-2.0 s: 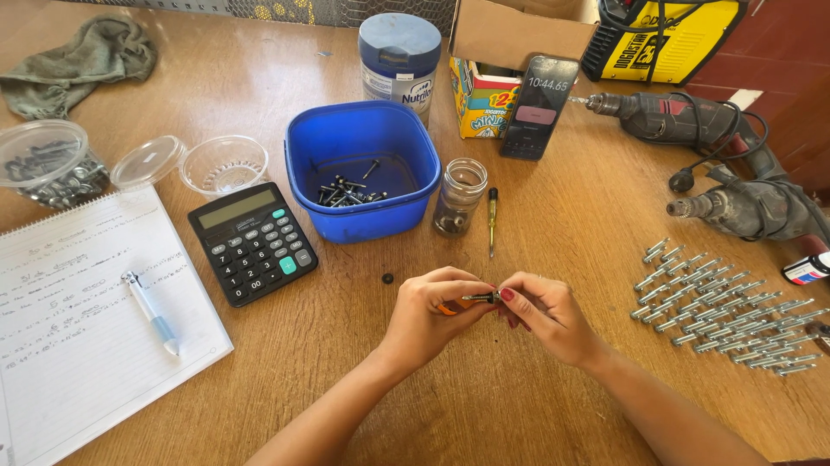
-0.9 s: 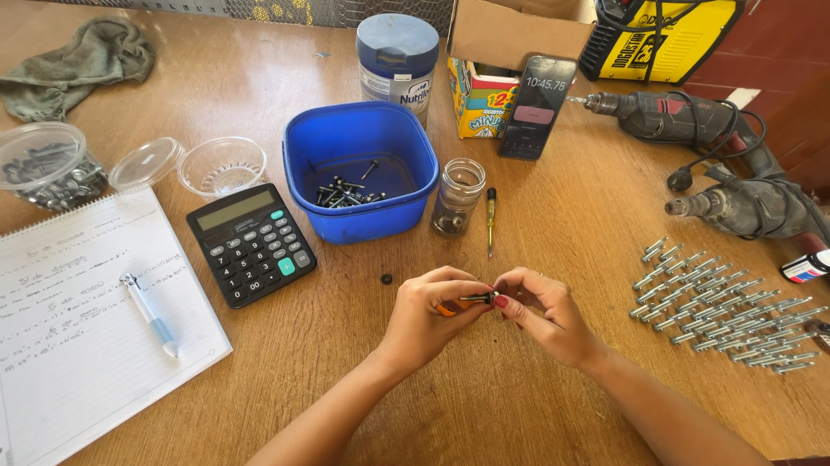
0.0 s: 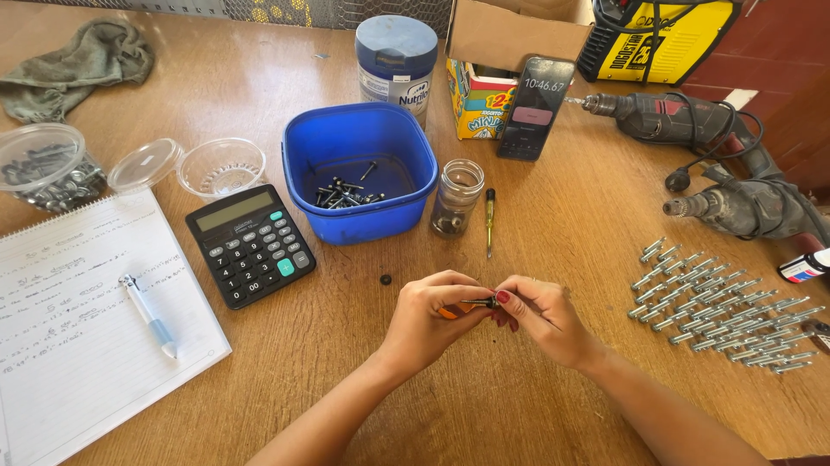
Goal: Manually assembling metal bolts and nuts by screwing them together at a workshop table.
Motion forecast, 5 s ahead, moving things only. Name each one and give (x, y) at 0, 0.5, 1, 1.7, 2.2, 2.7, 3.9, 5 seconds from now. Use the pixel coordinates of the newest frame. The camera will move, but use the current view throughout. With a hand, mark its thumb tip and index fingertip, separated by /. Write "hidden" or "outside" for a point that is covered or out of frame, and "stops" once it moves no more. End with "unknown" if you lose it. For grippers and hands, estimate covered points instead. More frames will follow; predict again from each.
left hand: (490, 311)/(493, 295) (486, 304)/(490, 291) (485, 306)/(490, 291) (485, 306)/(490, 290) (483, 303)/(488, 288) (487, 307)/(484, 286) (498, 305)/(492, 268) (400, 227)/(386, 193)
right hand: (500, 292)/(490, 312) (499, 295)/(484, 296) (496, 298)/(487, 295) (496, 298)/(486, 295) (494, 297)/(484, 299) (494, 301)/(478, 302) (487, 318)/(481, 311) (574, 240)/(574, 227)

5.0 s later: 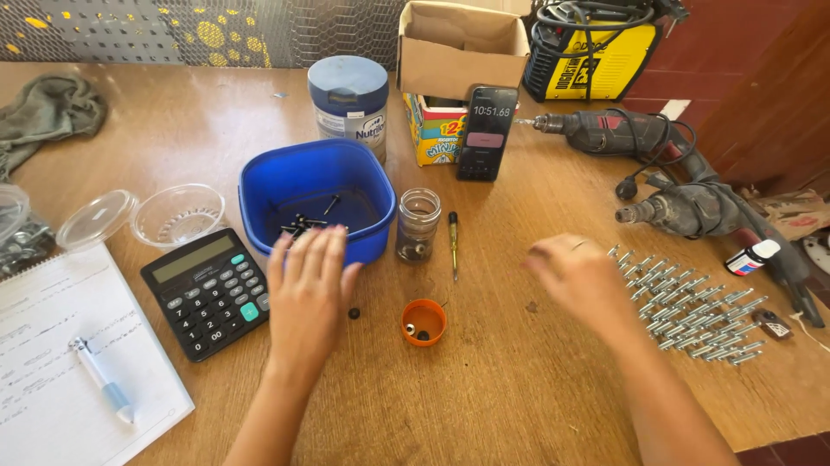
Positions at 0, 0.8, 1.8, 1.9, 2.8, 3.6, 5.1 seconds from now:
steel bolt: hidden (605, 265) (484, 277) (482, 278) (462, 313) (450, 319) (454, 309)
small black washer: (423, 335) hidden hidden hidden (428, 302) (443, 313) (438, 307)
left hand: (360, 263)/(343, 231) (431, 354)/(416, 340) (431, 334)/(438, 329) (431, 334)/(438, 331) (438, 312)/(433, 299) (440, 317)/(445, 307) (444, 317)/(441, 298)
right hand: (532, 258)/(532, 246) (610, 259)/(610, 255) (488, 284)/(484, 276) (487, 284)/(482, 277) (465, 326)/(454, 309) (455, 331)/(445, 316) (464, 320)/(461, 297)

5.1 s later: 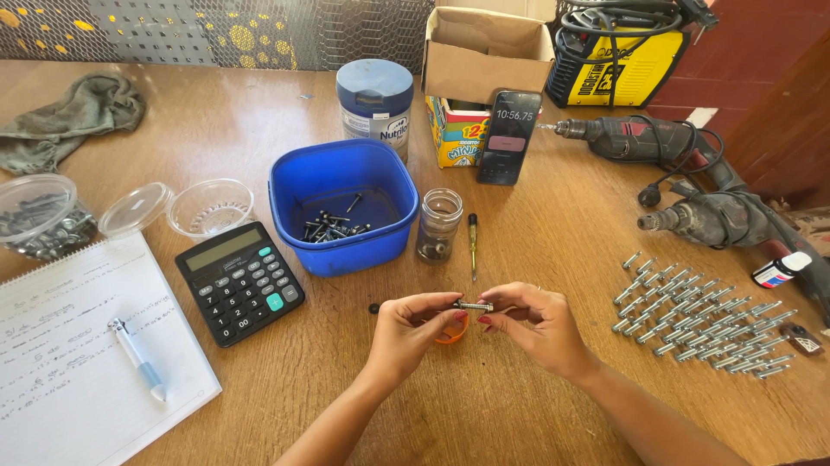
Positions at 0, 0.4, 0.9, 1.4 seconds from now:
right hand: (484, 318)/(482, 296) (488, 311)/(483, 307) (484, 315)/(482, 298) (490, 302)/(486, 326)

